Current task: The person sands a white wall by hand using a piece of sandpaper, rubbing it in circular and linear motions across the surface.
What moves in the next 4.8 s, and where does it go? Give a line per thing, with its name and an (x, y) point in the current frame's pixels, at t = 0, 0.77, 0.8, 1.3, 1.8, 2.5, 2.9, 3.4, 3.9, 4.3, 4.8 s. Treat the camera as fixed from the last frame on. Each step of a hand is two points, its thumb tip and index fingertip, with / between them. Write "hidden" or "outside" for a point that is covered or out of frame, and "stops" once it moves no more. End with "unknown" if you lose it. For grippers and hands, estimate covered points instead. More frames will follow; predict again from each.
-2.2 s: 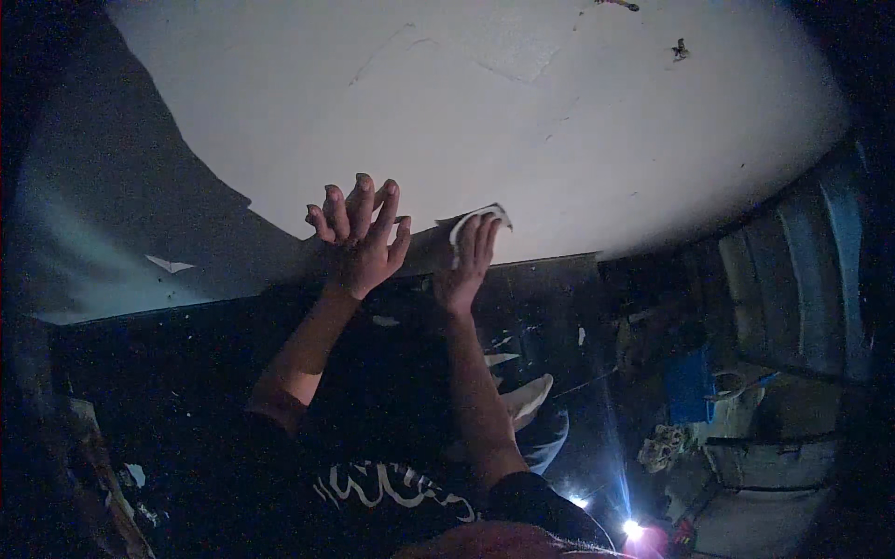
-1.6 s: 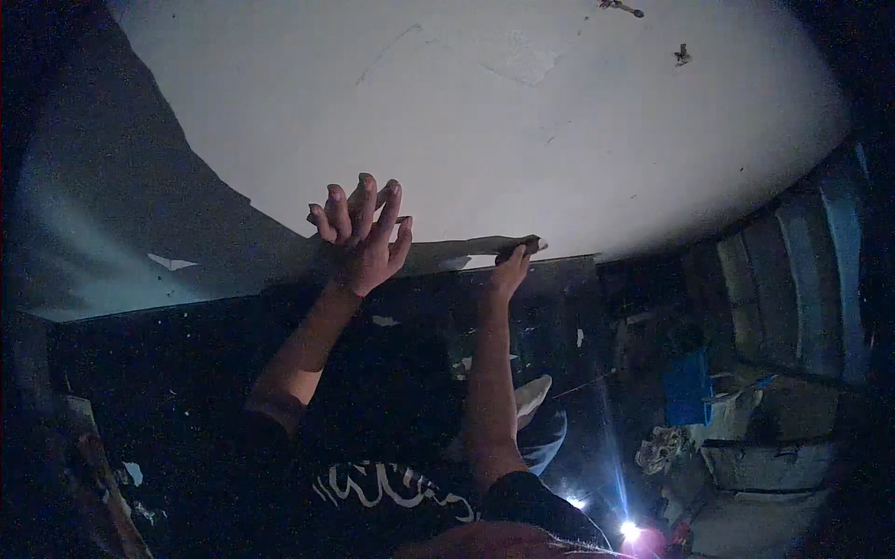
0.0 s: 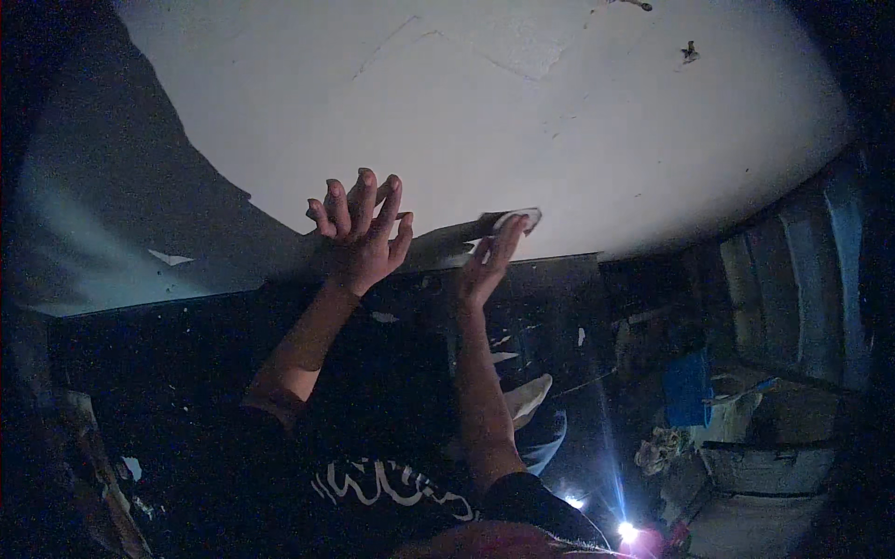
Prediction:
piece of sandpaper: (512, 226) (526, 246) (528, 245) (473, 227) (529, 241) (470, 227) (509, 236) (525, 231) (502, 225) (511, 249) (488, 226)
right hand: (490, 238)/(514, 219) (520, 242)/(532, 235) (519, 242)/(528, 237) (438, 244)/(468, 218) (517, 244)/(535, 234) (440, 245)/(468, 222) (486, 240)/(513, 226) (507, 238)/(528, 227) (471, 234)/(499, 215) (510, 248)/(516, 243) (458, 238)/(487, 214)

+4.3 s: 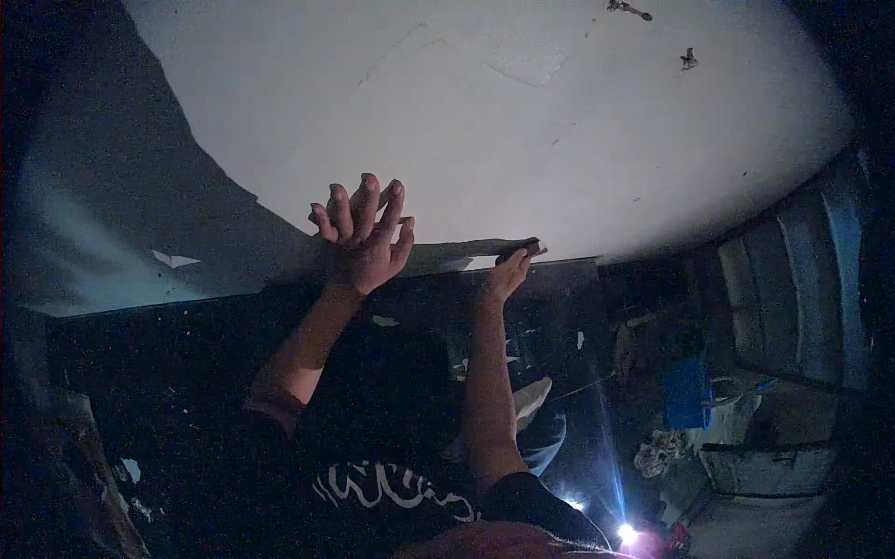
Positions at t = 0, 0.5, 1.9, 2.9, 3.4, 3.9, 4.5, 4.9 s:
piece of sandpaper: (523, 250) (505, 226) (479, 226) (507, 227) (523, 230) (528, 245) (474, 231) (537, 240)
right hand: (523, 249)/(528, 244) (474, 238)/(504, 215) (448, 244)/(476, 218) (483, 238)/(510, 219) (486, 234)/(522, 220) (512, 245)/(528, 238) (438, 248)/(469, 221) (518, 241)/(540, 230)

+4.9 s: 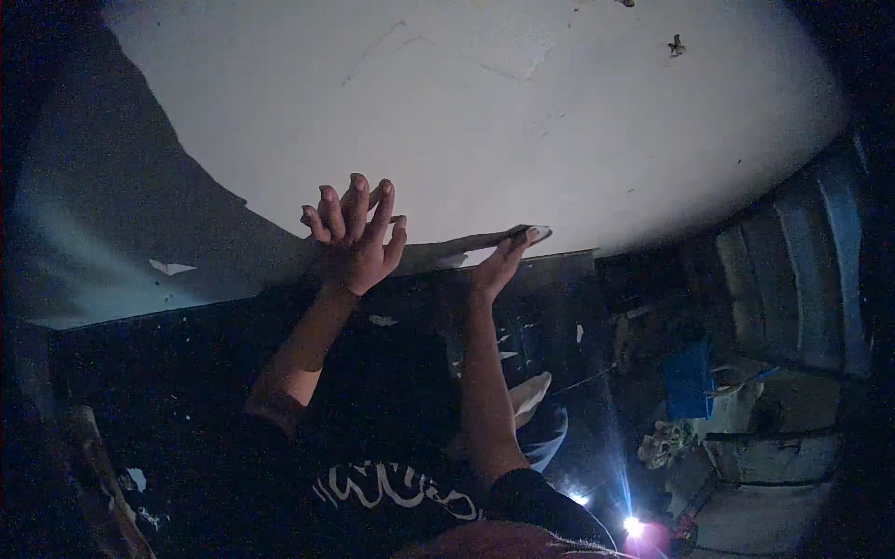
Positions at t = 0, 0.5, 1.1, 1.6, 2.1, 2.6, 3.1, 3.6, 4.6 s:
piece of sandpaper: (527, 236) (531, 229) (506, 222) (521, 243) (477, 220) (533, 222) (537, 231) (474, 218) (535, 216)
right hand: (508, 237)/(530, 226) (512, 239)/(531, 226) (475, 234)/(502, 211) (511, 243)/(526, 233) (455, 238)/(475, 211) (502, 230)/(528, 212) (520, 236)/(533, 226) (449, 240)/(464, 210) (507, 229)/(527, 211)

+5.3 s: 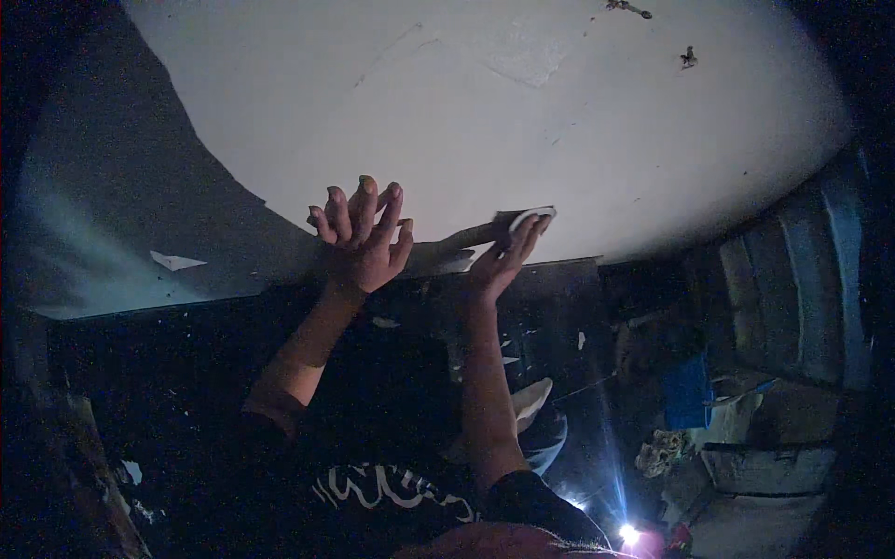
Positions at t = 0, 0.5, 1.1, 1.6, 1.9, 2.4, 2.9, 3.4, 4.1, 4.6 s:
piece of sandpaper: (530, 222) (545, 234) (515, 223) (542, 245) (508, 223) (529, 229) (531, 252) (468, 230) (532, 251) (478, 230)
right hand: (501, 229)/(533, 210) (531, 240)/(545, 225) (500, 237)/(516, 211) (531, 244)/(539, 235) (493, 241)/(510, 219) (505, 240)/(526, 221) (519, 251)/(527, 244) (452, 250)/(462, 219) (517, 249)/(529, 243) (451, 249)/(475, 219)

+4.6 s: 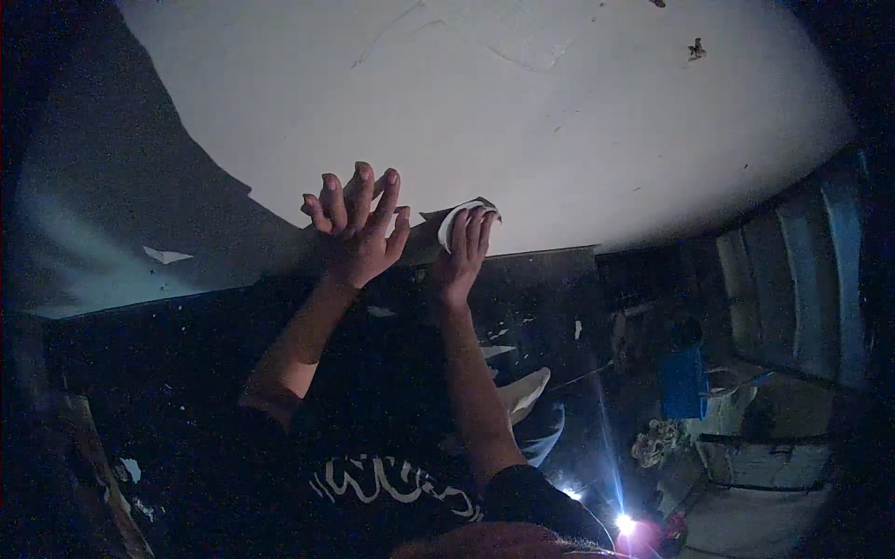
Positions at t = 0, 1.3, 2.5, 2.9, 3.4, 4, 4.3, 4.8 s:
piece of sandpaper: (468, 219) (471, 215) (468, 213) (513, 214) (454, 205) (475, 206) (476, 208) (486, 223)
left hand: (405, 213)/(391, 172) (406, 211)/(398, 172) (406, 213)/(398, 174) (399, 213)/(401, 178) (392, 254)/(400, 241) (412, 283)/(410, 270) (421, 267)/(420, 254) (391, 249)/(392, 223)
right hand: (442, 239)/(465, 209) (440, 237)/(457, 207) (445, 236)/(459, 206) (490, 222)/(513, 206) (431, 227)/(441, 199) (456, 229)/(466, 198) (453, 225)/(468, 195) (469, 236)/(481, 211)

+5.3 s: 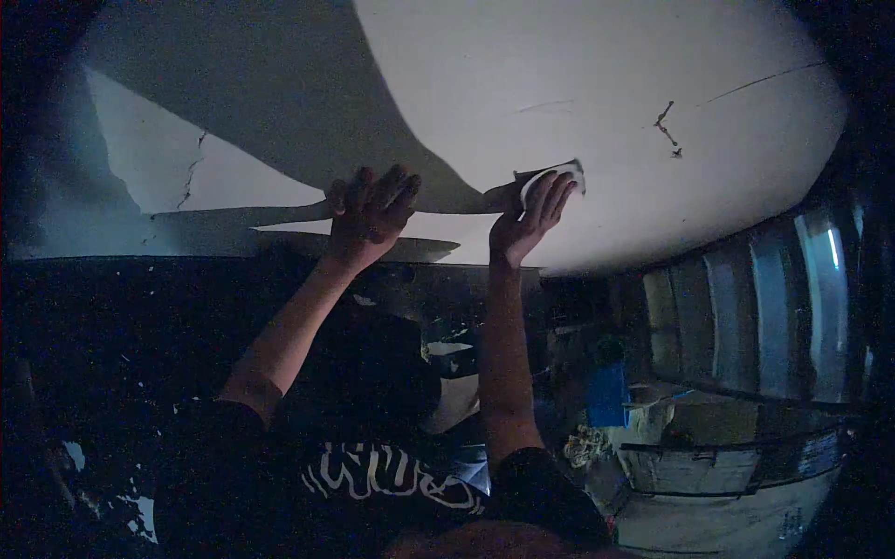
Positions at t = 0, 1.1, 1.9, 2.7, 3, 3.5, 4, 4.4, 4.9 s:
piece of sandpaper: (551, 182) (473, 228) (511, 196) (495, 208) (504, 201) (502, 223) (509, 213) (550, 178) (536, 169)
left hand: (407, 212)/(411, 184) (401, 210)/(411, 182) (402, 213)/(403, 182) (469, 248)/(514, 239) (470, 231)/(498, 224) (484, 245)/(521, 230) (485, 212)/(516, 204) (516, 175)/(563, 169) (496, 182)/(540, 176)
right hand: (519, 195)/(550, 173) (454, 241)/(471, 218) (488, 211)/(509, 189) (462, 240)/(468, 230) (482, 245)/(488, 236) (478, 239)/(521, 226) (478, 238)/(523, 225) (481, 237)/(530, 219) (456, 242)/(520, 215)

